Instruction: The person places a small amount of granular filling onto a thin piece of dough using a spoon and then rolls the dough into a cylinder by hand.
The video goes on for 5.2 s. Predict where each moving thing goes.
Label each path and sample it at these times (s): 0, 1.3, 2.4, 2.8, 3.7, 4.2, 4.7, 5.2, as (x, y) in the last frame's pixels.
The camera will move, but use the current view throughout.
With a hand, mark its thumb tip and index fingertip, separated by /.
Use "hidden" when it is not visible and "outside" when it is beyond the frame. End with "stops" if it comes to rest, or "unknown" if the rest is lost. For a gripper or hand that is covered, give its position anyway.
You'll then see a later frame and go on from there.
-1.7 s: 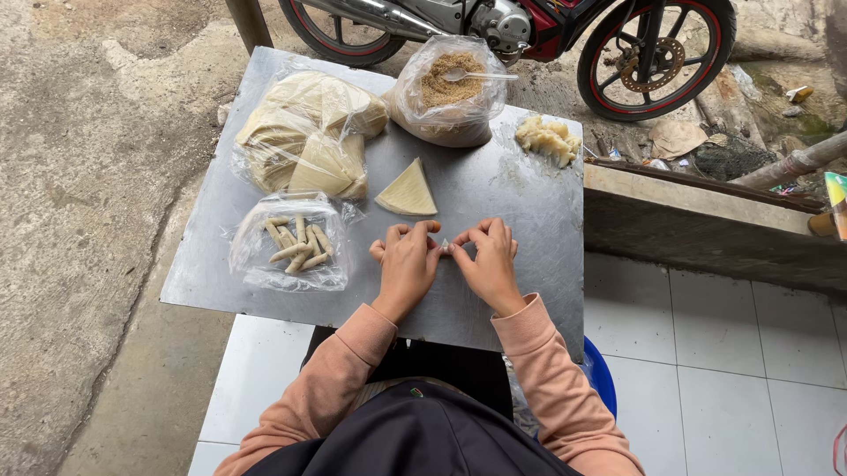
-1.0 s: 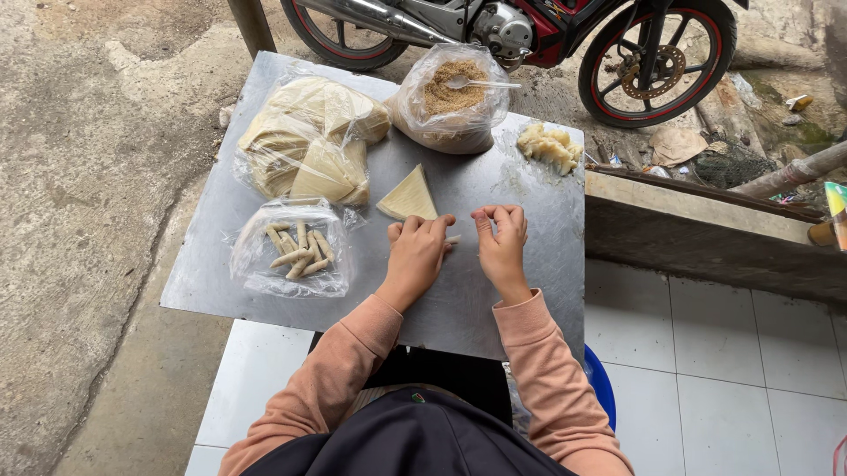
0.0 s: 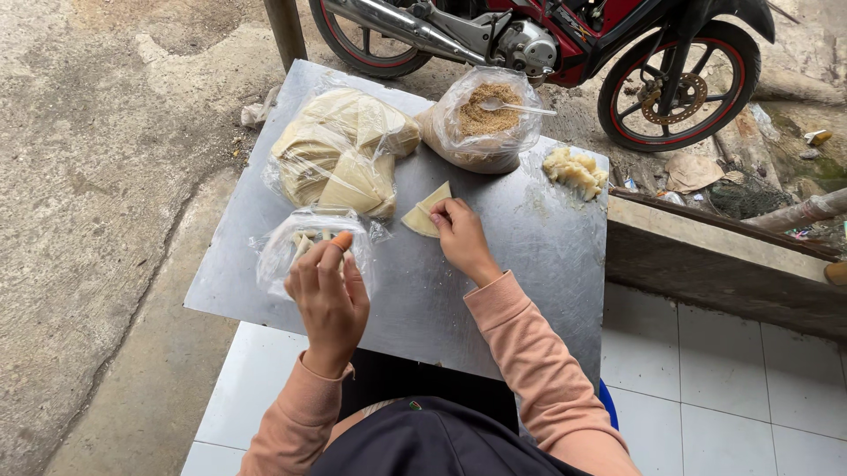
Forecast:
stack of triangular dough wrappers: (430, 210) (507, 212) (506, 224) (504, 220) (500, 224) (497, 226) (509, 227) (515, 227)
left hand: (350, 259)/(343, 237) (470, 192)/(510, 201) (499, 239)/(505, 208) (500, 234)/(505, 209) (497, 228)/(501, 208) (497, 229)/(494, 208) (507, 236)/(507, 214) (497, 238)/(506, 215)
right hand: (435, 217)/(435, 215) (503, 233)/(500, 228) (513, 230)/(514, 230) (505, 234)/(501, 231) (512, 234)/(503, 234) stops

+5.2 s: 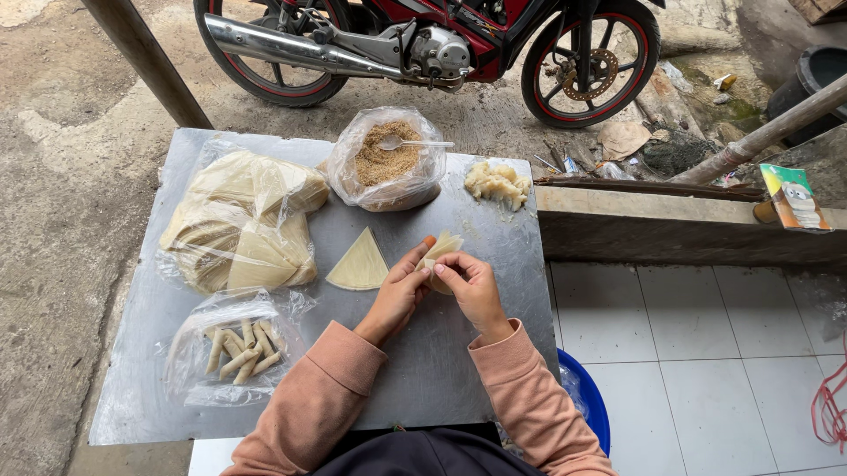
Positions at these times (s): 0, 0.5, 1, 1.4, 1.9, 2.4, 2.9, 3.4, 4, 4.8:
stack of triangular dough wrappers: (442, 253) (446, 251) (434, 276) (436, 276) (436, 276) (434, 271) (434, 266) (411, 248) stops
thin triangular dough sheet: hidden hidden hidden hidden hidden hidden hidden (434, 251) (480, 237) (461, 231)
left hand: (427, 267)/(434, 240) (426, 269)/(436, 243) (429, 268)/(421, 241) (428, 264)/(424, 240) (427, 264)/(419, 238) (429, 262)/(415, 235) (431, 264)/(422, 236) (410, 250)/(396, 227) (404, 245)/(392, 226) (405, 245)/(395, 226)
right hand: (438, 266)/(433, 267) (435, 269)/(431, 270) (438, 265)/(435, 265) (434, 267)/(433, 265) (436, 265)/(435, 265) (441, 264)/(437, 265) (441, 263)/(440, 258) (450, 260)/(445, 262) (498, 239)/(497, 235) (460, 251)/(456, 240)

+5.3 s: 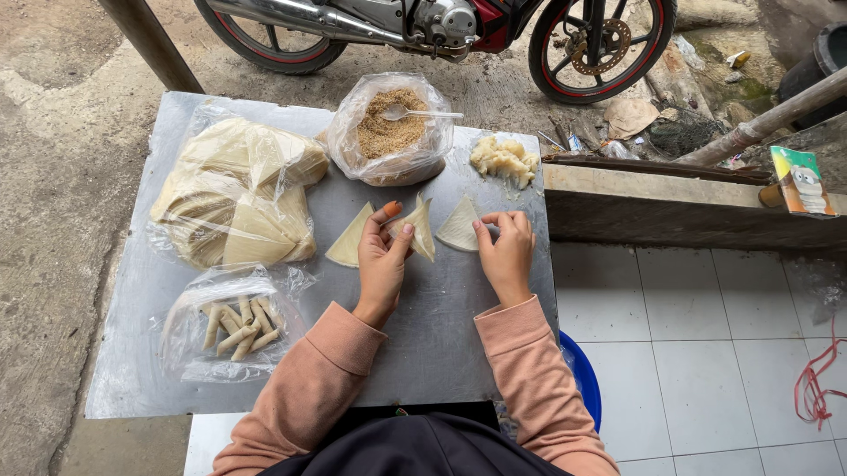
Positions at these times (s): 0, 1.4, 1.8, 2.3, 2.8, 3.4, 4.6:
stack of triangular dough wrappers: (416, 229) (407, 223) (407, 224) (437, 233) (407, 219) (411, 223) (435, 244)
thin triangular dough sheet: hidden (478, 208) (461, 219) (469, 218) (469, 218) hidden hidden
thin triangular dough sheet: hidden hidden hidden hidden (503, 206) (461, 223) (465, 218)
left hand: (409, 226)/(400, 207) (398, 223)/(387, 204) (400, 223)/(389, 205) (428, 240)/(422, 211) (399, 222)/(390, 201) (402, 224)/(392, 203) (430, 239)/(413, 212)
right hand: (476, 224)/(484, 223) (487, 221)/(483, 210) (461, 232)/(457, 220) (432, 254)/(448, 230) (500, 217)/(496, 205) (466, 244)/(457, 234) (440, 251)/(440, 241)

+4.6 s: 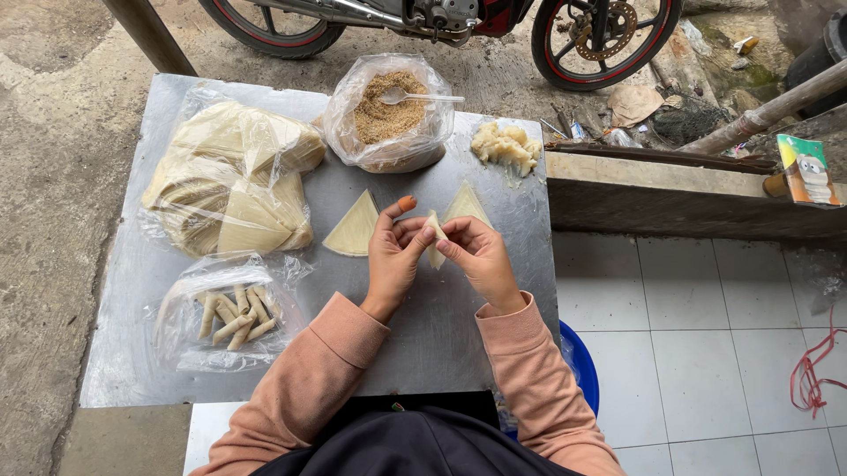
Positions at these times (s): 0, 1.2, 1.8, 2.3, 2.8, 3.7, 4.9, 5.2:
stack of triangular dough wrappers: (435, 235) (416, 213) (429, 221) (448, 227) (452, 228) (426, 228) stops
thin triangular dough sheet: hidden hidden hidden hidden hidden (463, 225) (464, 236) (455, 244)
left hand: (430, 230)/(413, 203) (402, 218)/(396, 192) (415, 224)/(409, 198) (442, 240)/(428, 201) (443, 240)/(433, 201) (432, 230)/(420, 200) (409, 223)/(403, 202) (414, 225)/(409, 204)
right hand: (440, 243)/(440, 232) (465, 240)/(460, 235) (442, 249)/(459, 224) (453, 235)/(447, 235) (449, 236)/(453, 230) (482, 223)/(478, 216) (453, 261)/(457, 248) (457, 241)/(465, 222)

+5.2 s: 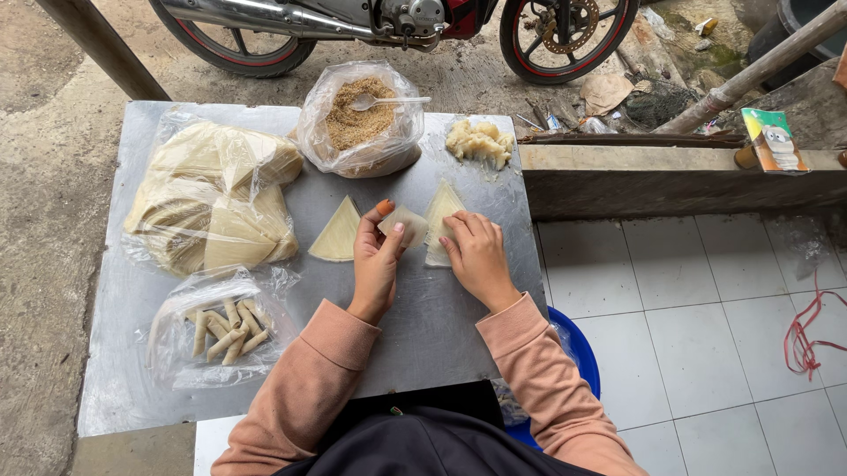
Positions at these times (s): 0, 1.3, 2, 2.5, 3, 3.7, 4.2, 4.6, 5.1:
stack of triangular dough wrappers: (406, 226) (444, 251) (446, 248) (446, 248) hidden hidden hidden hidden hidden
stack of triangular dough wrappers: (336, 234) (336, 234) (325, 228) (336, 218) (391, 229) (416, 230) (400, 230) (393, 216) (397, 218)
thin triangular dough sheet: hidden hidden hidden hidden hidden hidden (456, 224) (442, 246) (445, 244)
left hand: (399, 225)/(392, 205) (437, 254)/(423, 226) (332, 205)/(295, 196) (266, 198)/(249, 186) (378, 214)/(396, 203) (407, 230)/(422, 217) (409, 225)/(406, 209) (389, 217)/(387, 198) (396, 220)/(393, 200)
right hand: (442, 237)/(448, 217) (455, 235)/(458, 230) (349, 257)/(342, 245) (351, 223)/(353, 224) (403, 229)/(401, 227) (423, 234)/(422, 227) (469, 209)/(465, 205) (463, 250)/(454, 240) (454, 264)/(445, 255)

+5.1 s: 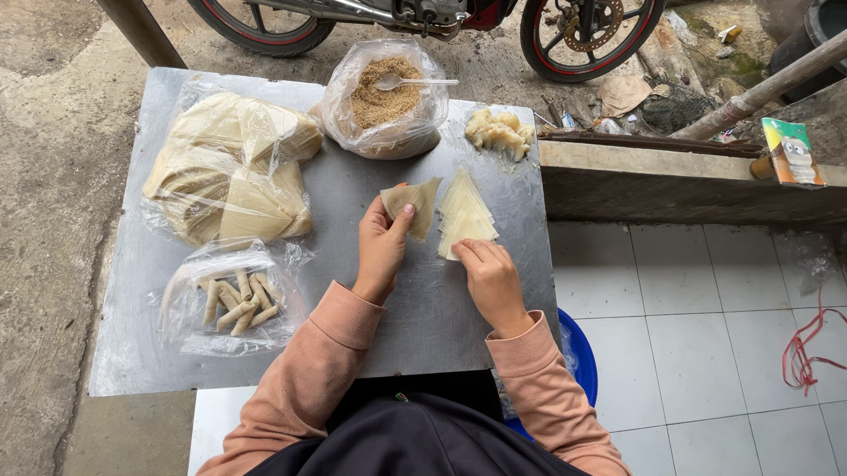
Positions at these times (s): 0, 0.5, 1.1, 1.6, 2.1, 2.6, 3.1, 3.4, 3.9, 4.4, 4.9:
stack of triangular dough wrappers: (413, 205) (428, 211) (447, 223) (443, 221) (415, 202) (418, 203) (451, 233) (455, 233) (456, 234) (430, 218) (420, 213)
thin triangular dough sheet: (462, 234) (459, 252) (459, 252) (459, 252) hidden hidden hidden hidden hidden hidden hidden
thin triangular dough sheet: hidden hidden hidden (480, 215) (462, 247) (460, 248) (460, 268) (460, 268) (460, 268) (460, 268) hidden
thin triangular dough sheet: hidden hidden hidden hidden hidden hidden hidden hidden hidden (503, 221) (466, 257)
left hand: (410, 207)/(409, 187) (401, 200)/(425, 190) (443, 230)/(438, 201) (434, 222)/(431, 197) (402, 205)/(396, 182) (406, 207)/(400, 184) (448, 231)/(440, 204) (452, 234)/(452, 212) (456, 238)/(451, 208) (422, 214)/(417, 186) (410, 213)/(404, 185)
right hand: (466, 255)/(457, 245) (444, 260)/(453, 238) (450, 234)/(454, 229) (501, 217)/(500, 210) (482, 253)/(472, 242) (462, 270)/(452, 259) (449, 252)/(463, 228) (455, 249)/(458, 233) (456, 245)/(455, 237) (507, 229)/(505, 218) (473, 278)/(463, 267)

